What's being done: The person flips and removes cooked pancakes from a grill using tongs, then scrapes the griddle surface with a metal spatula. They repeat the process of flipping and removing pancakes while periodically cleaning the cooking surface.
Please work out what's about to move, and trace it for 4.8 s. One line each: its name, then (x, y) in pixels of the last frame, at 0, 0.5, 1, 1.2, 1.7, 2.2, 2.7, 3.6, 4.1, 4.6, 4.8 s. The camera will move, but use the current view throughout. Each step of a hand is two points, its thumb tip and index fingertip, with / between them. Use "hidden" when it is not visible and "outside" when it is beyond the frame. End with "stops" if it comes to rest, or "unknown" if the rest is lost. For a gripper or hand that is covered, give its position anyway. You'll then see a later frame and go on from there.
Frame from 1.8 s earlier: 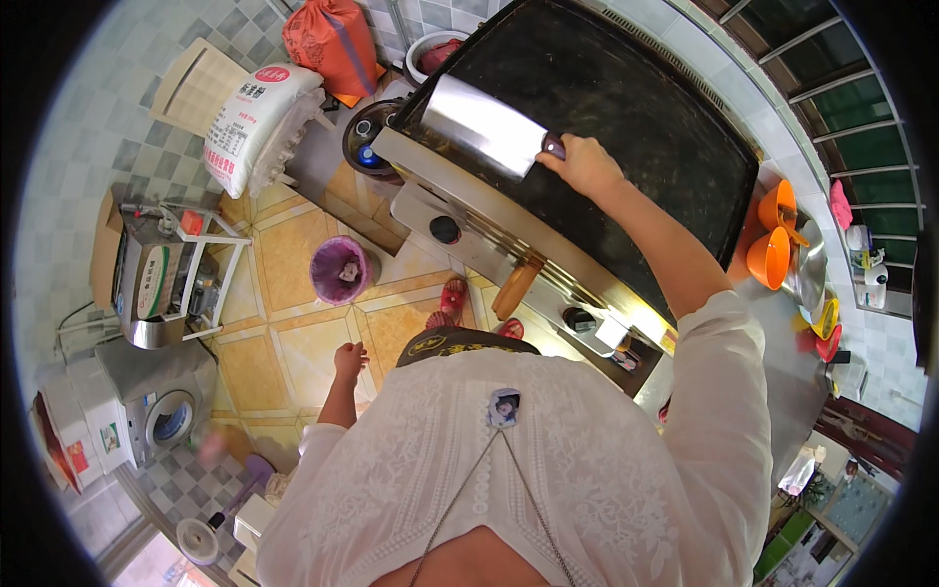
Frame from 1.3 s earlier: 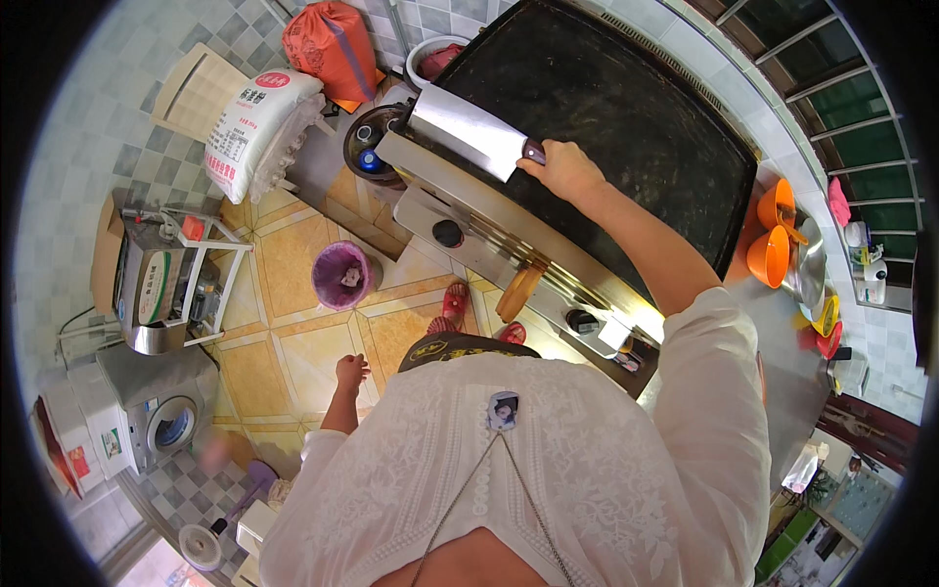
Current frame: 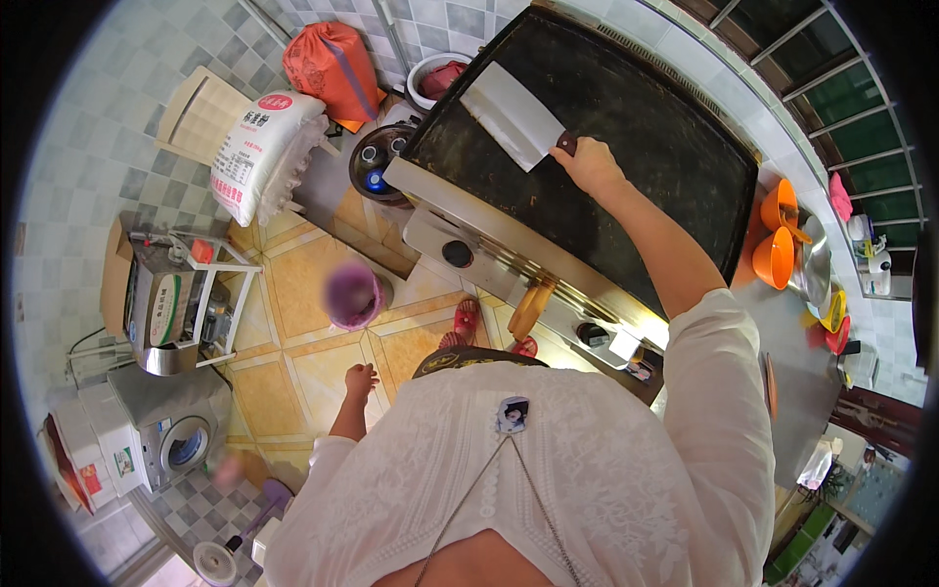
steel cleaver with dark handle: (516, 117) (506, 125) (475, 153) (481, 158) (496, 143) (586, 164) (546, 196) (550, 191) (540, 157) (579, 91) (621, 109)
left hand: (370, 363)/(372, 369) (370, 347)/(371, 353) (368, 364)/(369, 370) (368, 354)/(369, 361) (369, 371)/(370, 378) (369, 359)/(371, 365) (370, 296)/(370, 305) (341, 257)/(342, 262) (336, 164)/(337, 167) (598, 160)/(600, 167) (603, 148)/(599, 152)
right hand: (555, 151)/(576, 153) (541, 162)/(562, 162) (525, 183)/(544, 180) (532, 178)/(551, 173) (543, 172)/(561, 168) (622, 205)/(639, 202) (607, 223)/(623, 218) (602, 223)/(622, 218) (586, 196)/(609, 199) (596, 195)/(611, 178) (554, 218)/(578, 198)

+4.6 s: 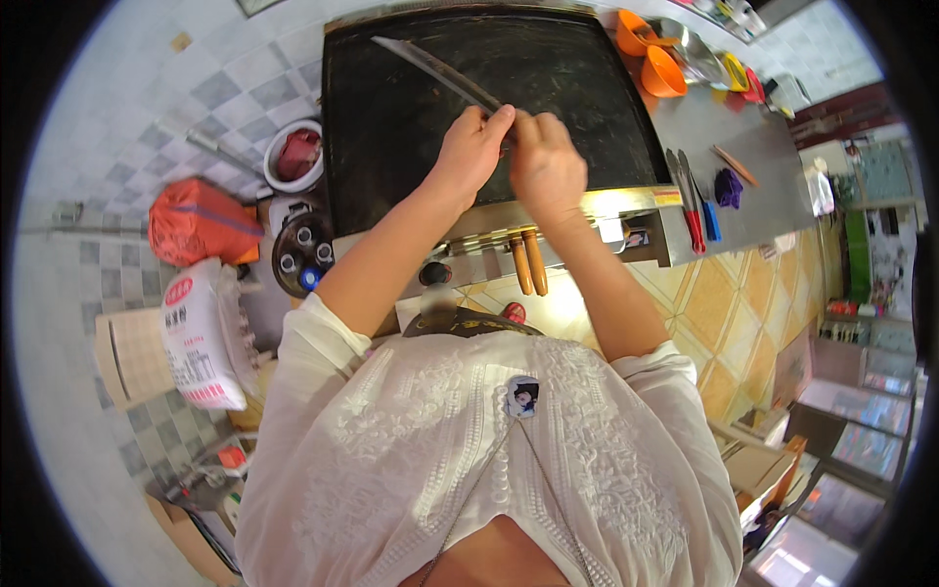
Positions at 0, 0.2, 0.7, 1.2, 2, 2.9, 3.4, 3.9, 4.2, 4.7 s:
steel cleaver with dark handle: (440, 73) (483, 62) (483, 111) (492, 145) (488, 153) (526, 157) (537, 168) (527, 156) (548, 161) (538, 121)
left hand: (499, 115)/(502, 119) (489, 103)/(488, 108) (450, 125)/(438, 130) (454, 160)/(441, 161) (448, 166)/(431, 167) (488, 166)/(472, 165) (498, 171)/(481, 170) (489, 156)/(470, 154) (512, 158)/(488, 154) (509, 134)/(484, 134)
right hand: (518, 143)/(519, 120) (502, 186)/(510, 156) (620, 332)/(619, 325) (625, 316)/(623, 312) (629, 305)/(628, 303) (641, 321)/(639, 321) (641, 319)/(638, 320) (646, 320)/(643, 322) stops

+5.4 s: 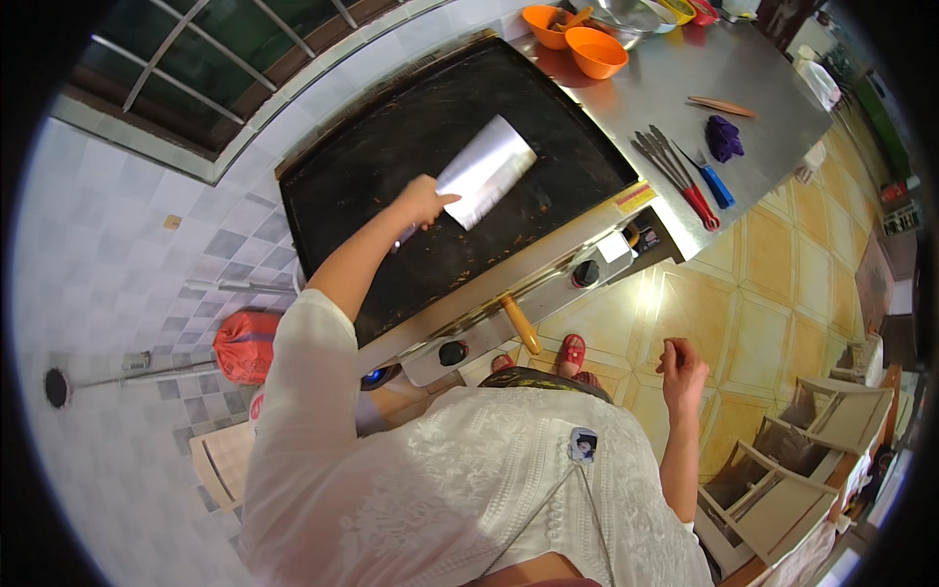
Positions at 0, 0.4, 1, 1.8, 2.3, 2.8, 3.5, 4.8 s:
steel cleaver with dark handle: (483, 173) (521, 161) (561, 171) (559, 167) (562, 169) (546, 173) (506, 126) (486, 135)
left hand: (463, 199)/(440, 209) (504, 187)/(481, 194) (537, 191)/(515, 196) (539, 188)/(508, 193) (544, 190)/(512, 196) (523, 194)/(493, 200) (491, 146)/(467, 159) (474, 157)/(453, 173)

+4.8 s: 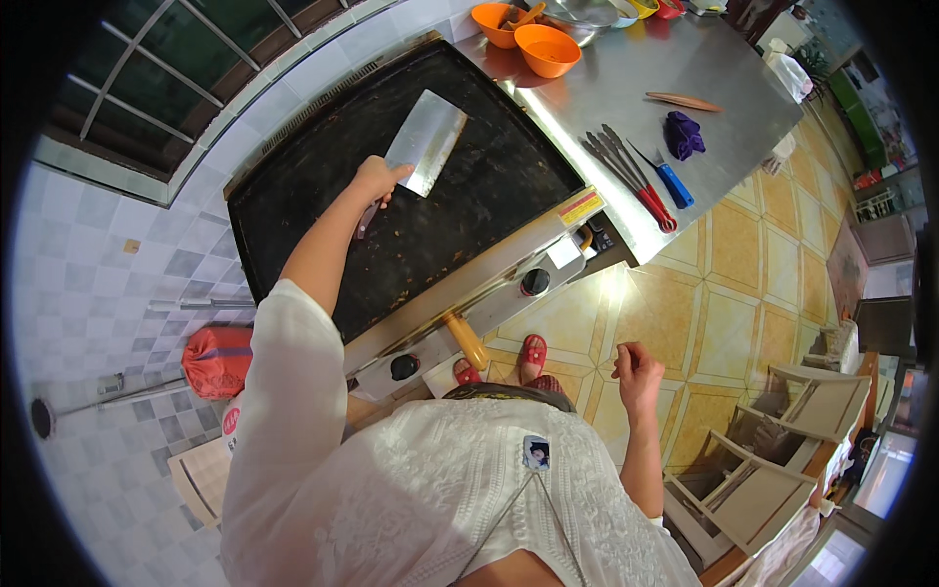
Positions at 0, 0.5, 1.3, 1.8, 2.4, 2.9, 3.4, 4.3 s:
steel cleaver with dark handle: (424, 145) (464, 172) (476, 198) (411, 196) (392, 185) (402, 168) (475, 190) (348, 192)
left hand: (412, 170)/(391, 187) (439, 197)/(414, 207) (447, 224)/(421, 232) (395, 224)/(371, 239) (373, 211)/(352, 227) (391, 195)/(372, 212) (450, 219)/(419, 226) (308, 379)/(268, 361)
right hand: (622, 348)/(620, 351) (615, 347)/(612, 351) (614, 341)/(613, 346) (596, 333)/(595, 338) (594, 326)/(593, 331) (608, 334)/(607, 339) (601, 333)/(599, 338) (369, 203)/(381, 206)

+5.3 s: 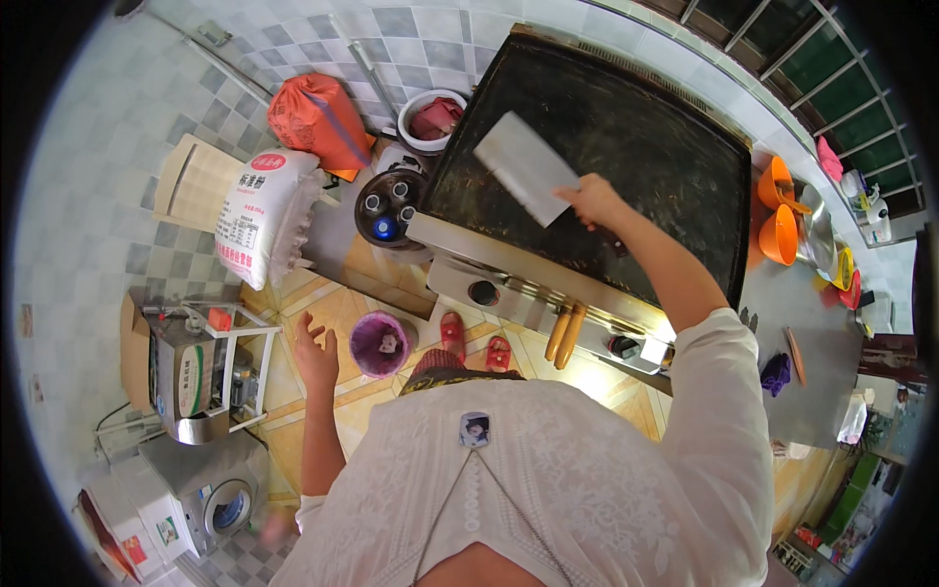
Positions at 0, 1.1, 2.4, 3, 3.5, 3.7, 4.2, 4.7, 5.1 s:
steel cleaver with dark handle: (530, 170) (529, 131) (516, 149) (589, 155) (624, 140) (579, 117) (638, 139) (618, 167) (622, 179)
left hand: (330, 333)/(307, 312) (313, 260)/(302, 241) (325, 233)/(319, 215) (308, 236)/(299, 219) (294, 260)/(283, 246) (300, 256)/(291, 238) (294, 260)/(283, 243) (309, 244)/(300, 226) (318, 236)/(308, 217)
right hand: (556, 189)/(578, 205) (524, 155)/(527, 180) (507, 177)/(521, 204) (581, 177)/(578, 200) (614, 154)/(612, 180) (576, 138)/(582, 158) (633, 155)/(636, 182) (615, 191)/(623, 223) (618, 207)/(633, 239)

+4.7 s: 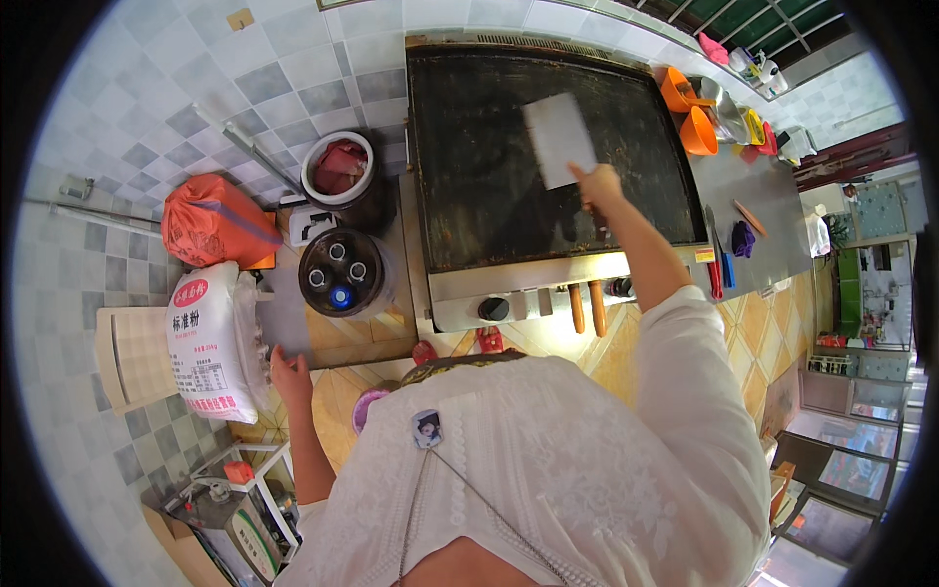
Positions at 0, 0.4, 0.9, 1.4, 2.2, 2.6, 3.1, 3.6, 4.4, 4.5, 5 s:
steel cleaver with dark handle: (562, 144) (569, 153) (564, 126) (482, 96) (505, 84) (495, 85) (513, 86) (482, 85) (453, 86) (449, 78) (458, 88)
left hand: (299, 358)/(278, 345) (305, 345)/(282, 332) (304, 355)/(281, 344) (306, 383)/(286, 372) (302, 405)/(281, 396) (305, 395)/(284, 385) (306, 420)/(287, 412) (301, 420)/(282, 414) (294, 415)/(274, 407) stops
right hand: (568, 166)/(587, 191) (577, 179)/(600, 201) (565, 147)/(584, 172) (492, 114)/(512, 135) (505, 99)/(514, 119) (491, 108)/(499, 124) (514, 99)/(518, 120) (484, 100)/(488, 120) (453, 104)/(459, 122) (451, 102)/(461, 120) (463, 106)/(476, 126)

